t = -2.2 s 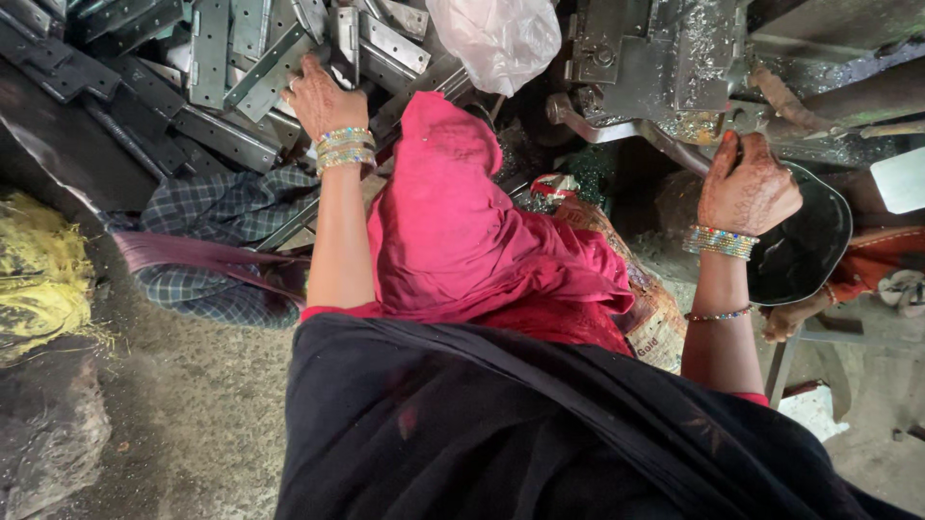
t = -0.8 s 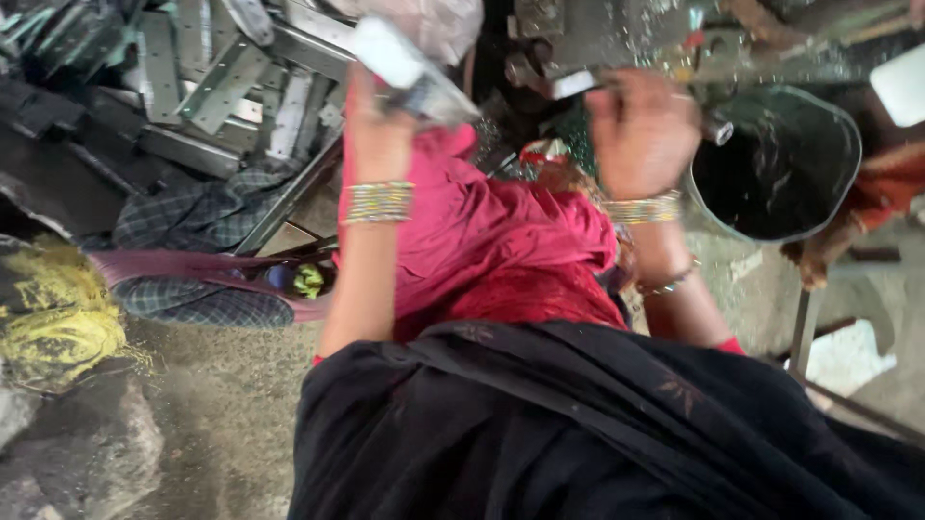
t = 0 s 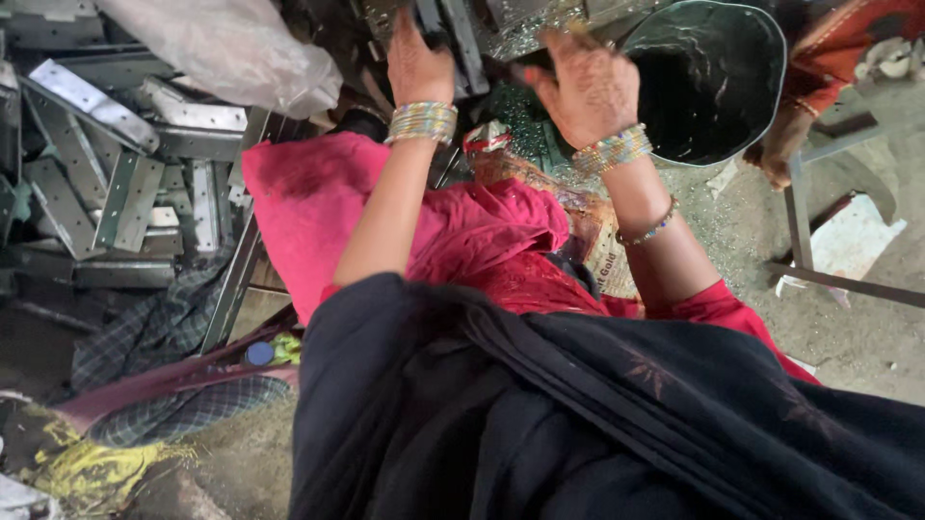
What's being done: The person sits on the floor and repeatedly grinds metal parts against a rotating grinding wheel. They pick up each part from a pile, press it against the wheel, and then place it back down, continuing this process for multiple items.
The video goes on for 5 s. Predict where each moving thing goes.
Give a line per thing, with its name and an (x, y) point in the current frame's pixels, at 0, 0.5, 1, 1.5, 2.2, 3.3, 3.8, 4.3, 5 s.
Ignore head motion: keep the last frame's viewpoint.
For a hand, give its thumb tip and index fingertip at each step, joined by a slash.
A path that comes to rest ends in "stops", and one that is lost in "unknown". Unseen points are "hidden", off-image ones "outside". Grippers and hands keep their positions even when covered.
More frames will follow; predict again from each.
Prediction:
bent metal lever handle: (513, 71) (519, 81) (520, 92) (523, 102) (509, 109) (506, 103) (499, 80) (504, 87) (517, 73)
steel hinge with holes: (457, 40) (458, 23) (453, 14) (459, 2) outside outside outside outside (465, 31)
left hand: (436, 46)/(417, 12) (464, 48)/(449, 33) (455, 40)/(440, 28) (461, 33)/(448, 26) (452, 13)/outside outside (433, 6)/outside outside (457, 100)/(448, 82)
right hand: (530, 74)/(550, 47) (534, 111)/(556, 93) (537, 120)/(566, 117) (535, 129)/(567, 132) (532, 138)/(557, 134) (535, 135)/(563, 151) (525, 91)/(557, 111) (539, 110)/(565, 127) (530, 60)/(552, 75)

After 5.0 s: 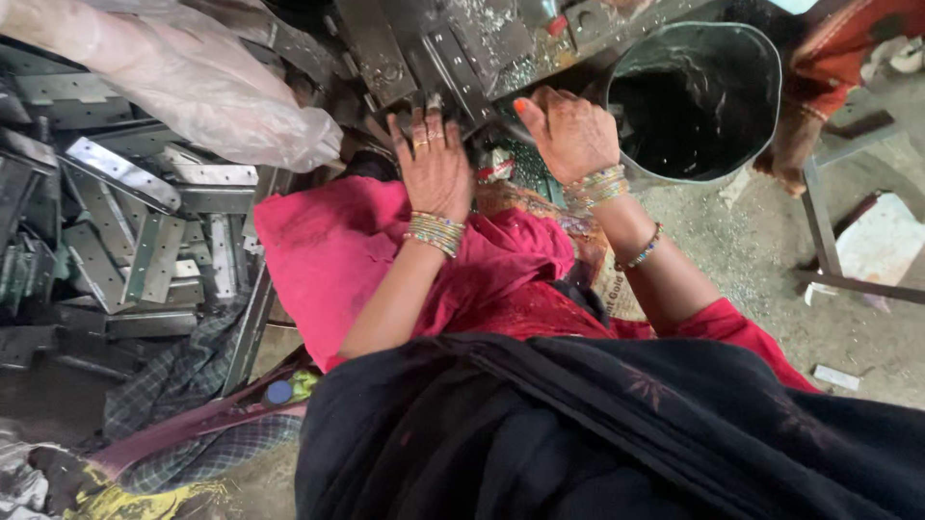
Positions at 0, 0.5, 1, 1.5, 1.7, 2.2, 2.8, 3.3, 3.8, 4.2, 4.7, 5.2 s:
bent metal lever handle: (506, 113) (508, 120) (499, 117) (506, 130) (501, 126) (498, 126) (502, 119) (502, 126) (500, 124) (497, 128) (496, 127) (497, 138)
steel hinge with holes: (457, 75) (447, 58) (433, 56) (429, 61) (424, 63) (419, 62) (425, 41) (427, 44) (423, 34) (411, 31) (403, 25) (401, 24)
left hand: (453, 140)/(444, 123) (457, 64)/(449, 63) (455, 87)/(438, 72) (452, 100)/(443, 84) (451, 109)/(440, 85) (451, 92)/(442, 80) (441, 59)/(420, 34) (453, 83)/(442, 88) (443, 50)/(429, 39) (436, 59)/(418, 39) (425, 50)/(415, 44) (415, 25)/(407, 12)
right hand: (517, 101)/(541, 111) (521, 103)/(551, 112) (521, 106)/(546, 116) (537, 149)/(551, 144) (537, 129)/(554, 133) (539, 130)/(556, 139) (542, 135)/(557, 135) (535, 134)/(560, 153) (536, 139)/(562, 151) (529, 145)/(550, 152) (531, 147)/(550, 147) (530, 163)/(560, 179)

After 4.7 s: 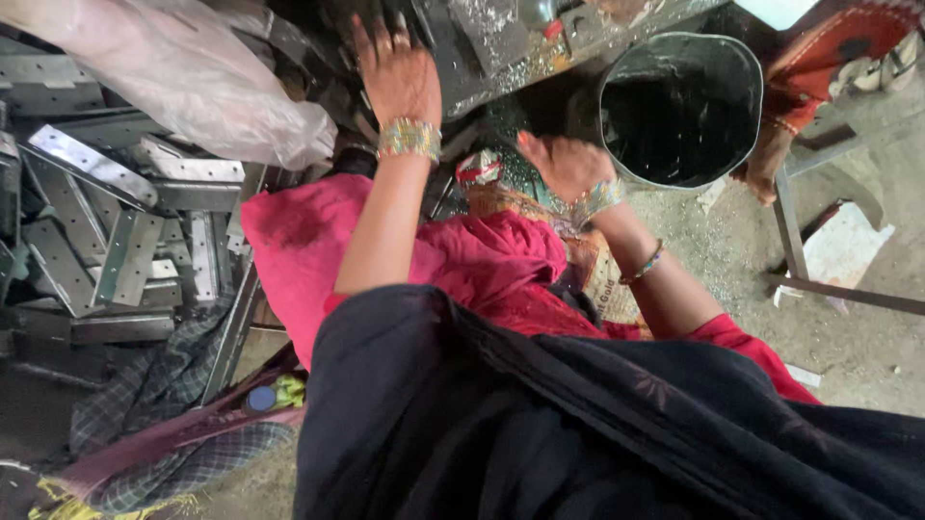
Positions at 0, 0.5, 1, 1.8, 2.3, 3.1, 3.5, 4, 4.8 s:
bent metal lever handle: (488, 130) (488, 140) (491, 99) (490, 89) (482, 94) (502, 114) (493, 112) (498, 141) (491, 136)
steel hinge with holes: (408, 23) (405, 22) (252, 201) (88, 268) stops
steel hinge with holes: (127, 257) (127, 257) (127, 257) (118, 264) (176, 263) (437, 77) (438, 59) (433, 52) (423, 33)
left hand: (418, 49)/(408, 42) (409, 23)/(401, 9) (296, 187)/(285, 159) (160, 250)/(128, 247) (200, 252)/(177, 242) (471, 127)/(472, 89) (440, 87)/(430, 72) (439, 90)/(427, 65) (431, 56)/(417, 40)
right hand: (524, 151)/(541, 151) (521, 167)/(550, 184) (539, 107)/(566, 99) (576, 51)/(587, 57) (554, 63)/(568, 59) (517, 95)/(536, 96) (511, 135)/(544, 124) (526, 177)/(554, 172) (520, 164)/(548, 167)

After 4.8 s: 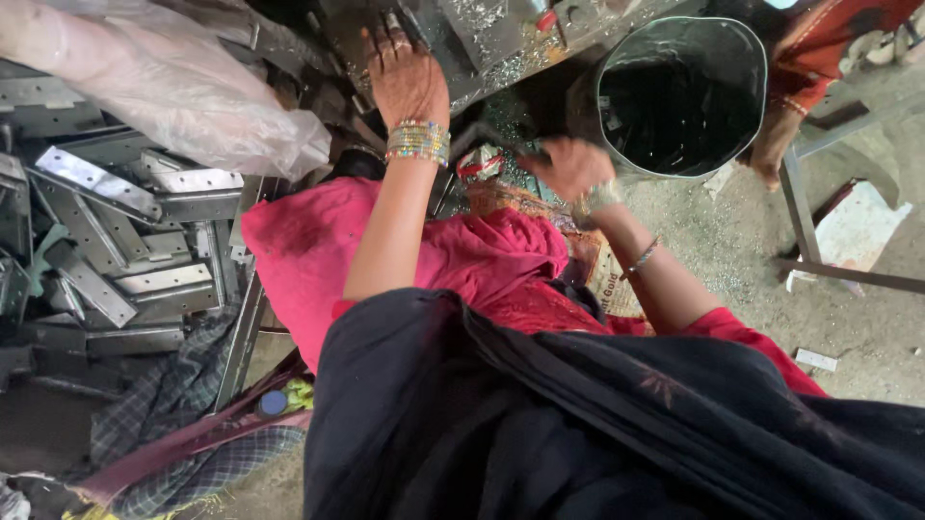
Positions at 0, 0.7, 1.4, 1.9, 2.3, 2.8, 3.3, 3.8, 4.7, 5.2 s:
steel hinge with holes: (413, 32) (403, 25) (393, 19) (454, 83) (447, 42) (436, 80) (427, 50) (424, 46) (408, 23) (409, 26)
right hand: (519, 160)/(547, 161) (518, 161)/(551, 169) (515, 167)/(551, 180) (496, 97)/(531, 98) (517, 83)/(533, 86) (507, 90)/(536, 96) (511, 99)/(542, 107) (520, 130)/(552, 148) (519, 151)/(552, 162) (512, 127)/(537, 140)

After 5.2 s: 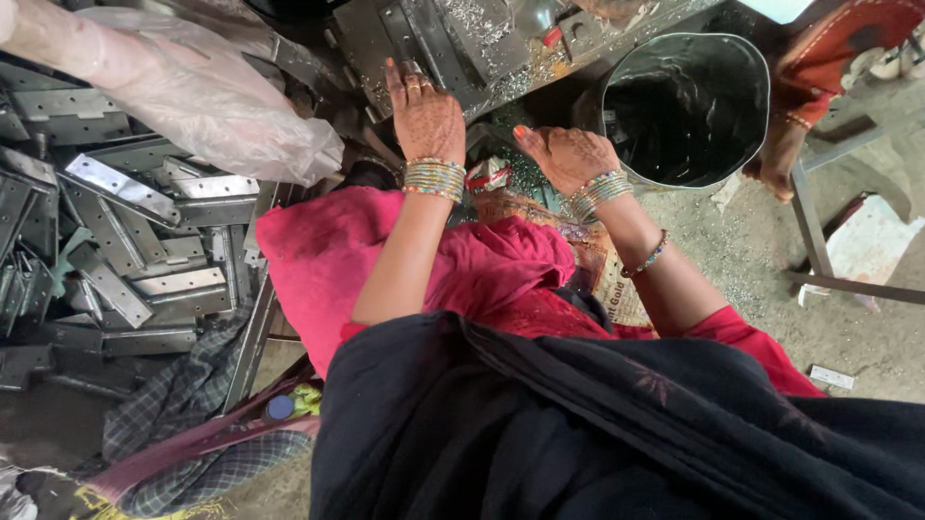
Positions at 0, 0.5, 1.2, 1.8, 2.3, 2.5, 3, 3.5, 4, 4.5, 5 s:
bent metal lever handle: (494, 130) (498, 143) (490, 131) (489, 132) (488, 134) (494, 139) (492, 132) (487, 132) (492, 141) (497, 122) (488, 93)
steel hinge with holes: (421, 43) (421, 44) (418, 44) (423, 48) (416, 38) (413, 30) (402, 23) (412, 29) (403, 46) (297, 192) (210, 288)
left hand: (447, 97)/(427, 89) (446, 97)/(427, 86) (442, 98)/(423, 82) (432, 88)/(421, 80) (435, 78)/(424, 68) (433, 62)/(419, 44) (412, 35)/(397, 32) (421, 64)/(410, 44) (418, 55)/(404, 38) (294, 221)/(287, 198) (217, 303)/(190, 294)
right hand: (520, 140)/(544, 152) (526, 157)/(550, 172) (522, 142)/(553, 156) (521, 143)/(554, 155) (526, 156)/(537, 150) (531, 155)/(555, 163) (532, 158)/(548, 150) (518, 141)/(553, 155) (530, 165)/(561, 180) (539, 151)/(567, 137) (557, 58)/(573, 55)

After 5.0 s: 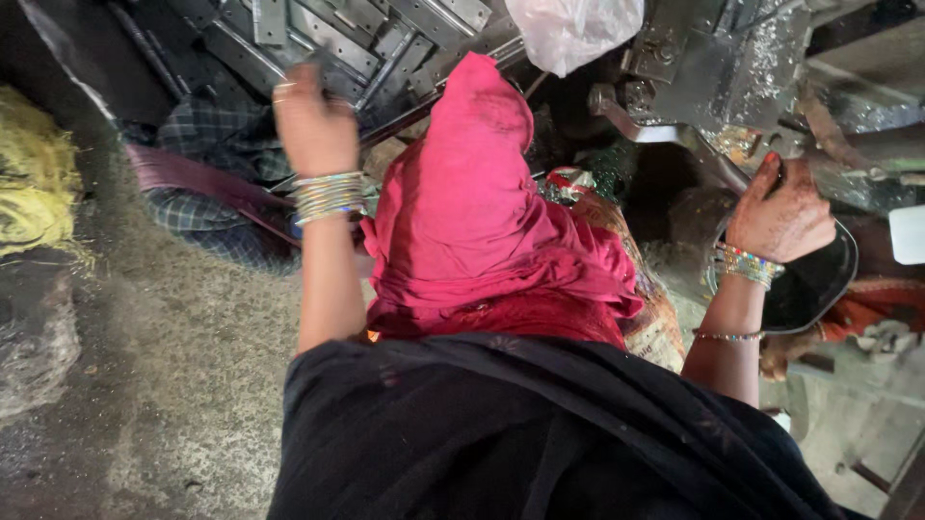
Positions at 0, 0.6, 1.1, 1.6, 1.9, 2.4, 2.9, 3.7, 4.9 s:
bent metal lever handle: (689, 137) (688, 140) (685, 142) (711, 175) (701, 170) (649, 194) (646, 195) (667, 166) (685, 179)
steel hinge with holes: hidden (321, 18) outside (675, 68) (666, 96) (673, 74) (689, 62) (677, 36) (718, 51)
left hand: (327, 98)/(312, 68) (364, 51)/(361, 49) outside (673, 53)/(685, 16) (646, 146)/(642, 129) (660, 122)/(656, 100) (676, 110)/(663, 90) (666, 69)/(653, 64) (711, 95)/(697, 90)
right hand: (773, 161)/(782, 169) (782, 164)/(783, 171) (760, 172)/(766, 178) (737, 175)/(748, 184) (702, 180)/(728, 193) (646, 239)/(666, 249) (661, 238)/(673, 241) (672, 221)/(697, 222) (685, 194)/(711, 194)

